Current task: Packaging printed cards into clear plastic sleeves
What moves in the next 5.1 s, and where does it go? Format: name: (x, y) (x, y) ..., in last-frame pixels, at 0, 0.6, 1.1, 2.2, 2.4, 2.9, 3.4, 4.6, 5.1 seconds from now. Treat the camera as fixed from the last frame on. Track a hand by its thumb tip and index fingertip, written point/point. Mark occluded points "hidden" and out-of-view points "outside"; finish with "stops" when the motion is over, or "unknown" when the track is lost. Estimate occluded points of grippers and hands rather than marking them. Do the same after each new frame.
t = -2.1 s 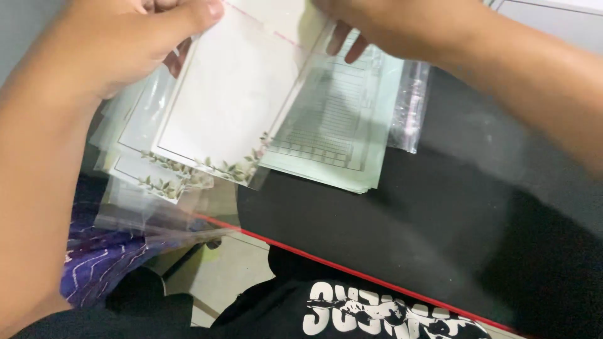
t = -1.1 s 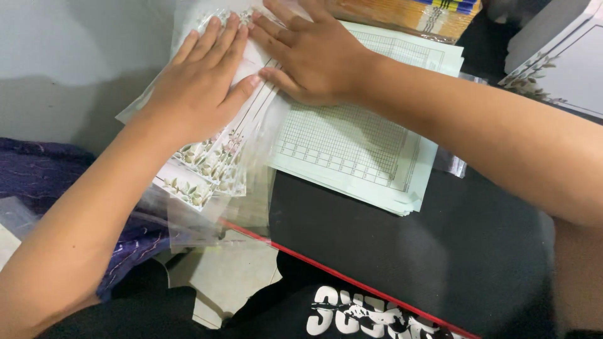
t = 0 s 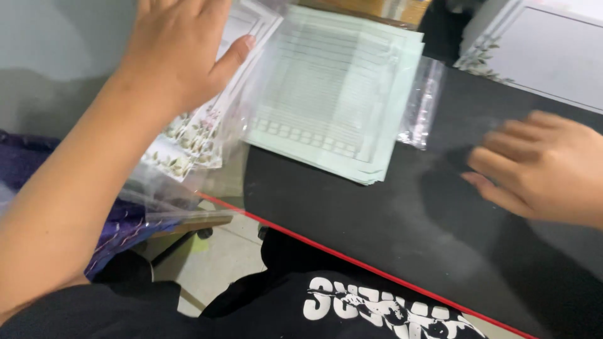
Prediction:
white floral-bordered card: (548, 57) (548, 57) (548, 57) (472, 212) (469, 213) (490, 200) (489, 191) (452, 223) (444, 216)
right hand: (464, 183)/(478, 162) (480, 201)/(507, 204) (501, 203)/(520, 206) (540, 187)/(500, 185) (532, 183)/(512, 204) (579, 158)/(547, 164) (588, 143)/(548, 139) (535, 186)/outside (547, 188)/(525, 209)

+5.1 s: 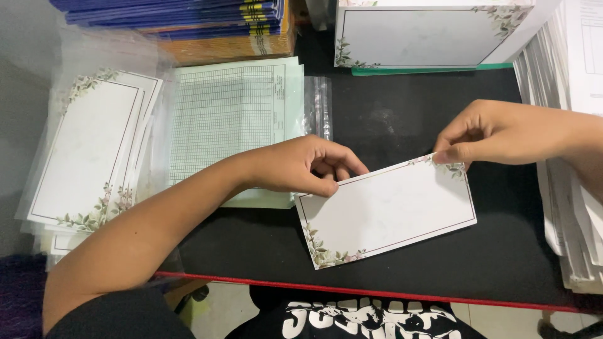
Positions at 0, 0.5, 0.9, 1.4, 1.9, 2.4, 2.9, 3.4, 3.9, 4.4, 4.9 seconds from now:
white floral-bordered card: (386, 207) (391, 201) (416, 175) (418, 159) (415, 158) (412, 155) stops
left hand: (335, 189)/(369, 182) (352, 176)/(372, 173) (355, 168)/(344, 186) (335, 142)/(324, 178) (318, 145)/(319, 174) (342, 134)/(333, 182) (345, 140)/(330, 188) (342, 130)/(329, 187) (343, 135)/(332, 188) (342, 131)/(344, 183) (343, 132)/(338, 184)
right hand: (436, 159)/(431, 182) (436, 157)/(432, 179) (444, 117)/(451, 140) (452, 97)/(454, 122) (450, 99)/(457, 125) (451, 97)/(453, 122) (447, 100)/(449, 125) (447, 100)/(448, 126) (444, 102)/(444, 126) stops

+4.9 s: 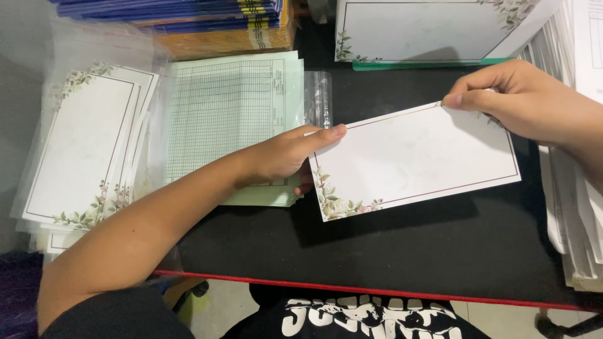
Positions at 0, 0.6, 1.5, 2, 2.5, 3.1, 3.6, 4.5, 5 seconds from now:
left hand: (344, 128)/(339, 181) (343, 128)/(348, 178) (343, 128)/(355, 171) (345, 129)/(340, 181) (343, 128)/(346, 179) (344, 129)/(337, 183) (344, 129)/(338, 182) (344, 130)/(338, 183) (342, 128)/(350, 177)

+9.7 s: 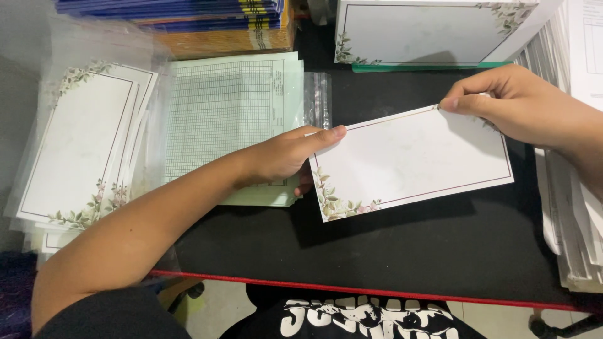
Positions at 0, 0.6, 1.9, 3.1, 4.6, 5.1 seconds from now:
white floral-bordered card: (410, 157) (409, 157) (408, 158) (422, 137) stops
left hand: (344, 129)/(342, 183) (346, 131)/(334, 186) (343, 129)/(353, 176) (343, 128)/(327, 180) stops
right hand: (442, 101)/(448, 128) (442, 102)/(444, 128) (443, 102)/(448, 128) (482, 44)/(483, 83) (484, 47)/(483, 78) (481, 48)/(481, 77)

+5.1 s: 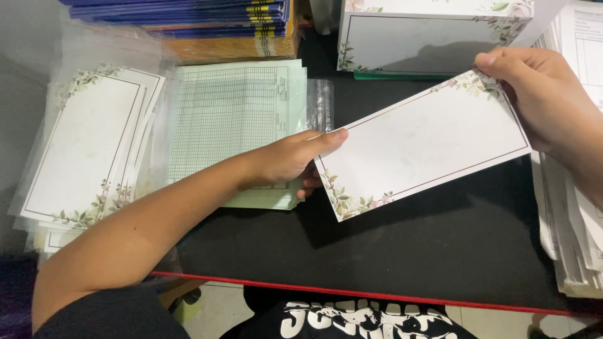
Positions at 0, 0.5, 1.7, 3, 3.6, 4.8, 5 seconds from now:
white floral-bordered card: (419, 144) (420, 144) (418, 163) (414, 182) (414, 182) (419, 177) (422, 180)
left hand: (348, 134)/(329, 183) (348, 134)/(332, 183) (350, 144)/(334, 186) (351, 146)/(348, 187) (352, 145)/(350, 187) (354, 172)/(344, 189) (356, 176)/(360, 179)
right hand: (479, 58)/(479, 86) (478, 59)/(475, 87) (448, 100)/(477, 127) (430, 147)/(436, 146) (431, 147)/(433, 146) (430, 139)/(439, 152) (433, 141)/(434, 150)

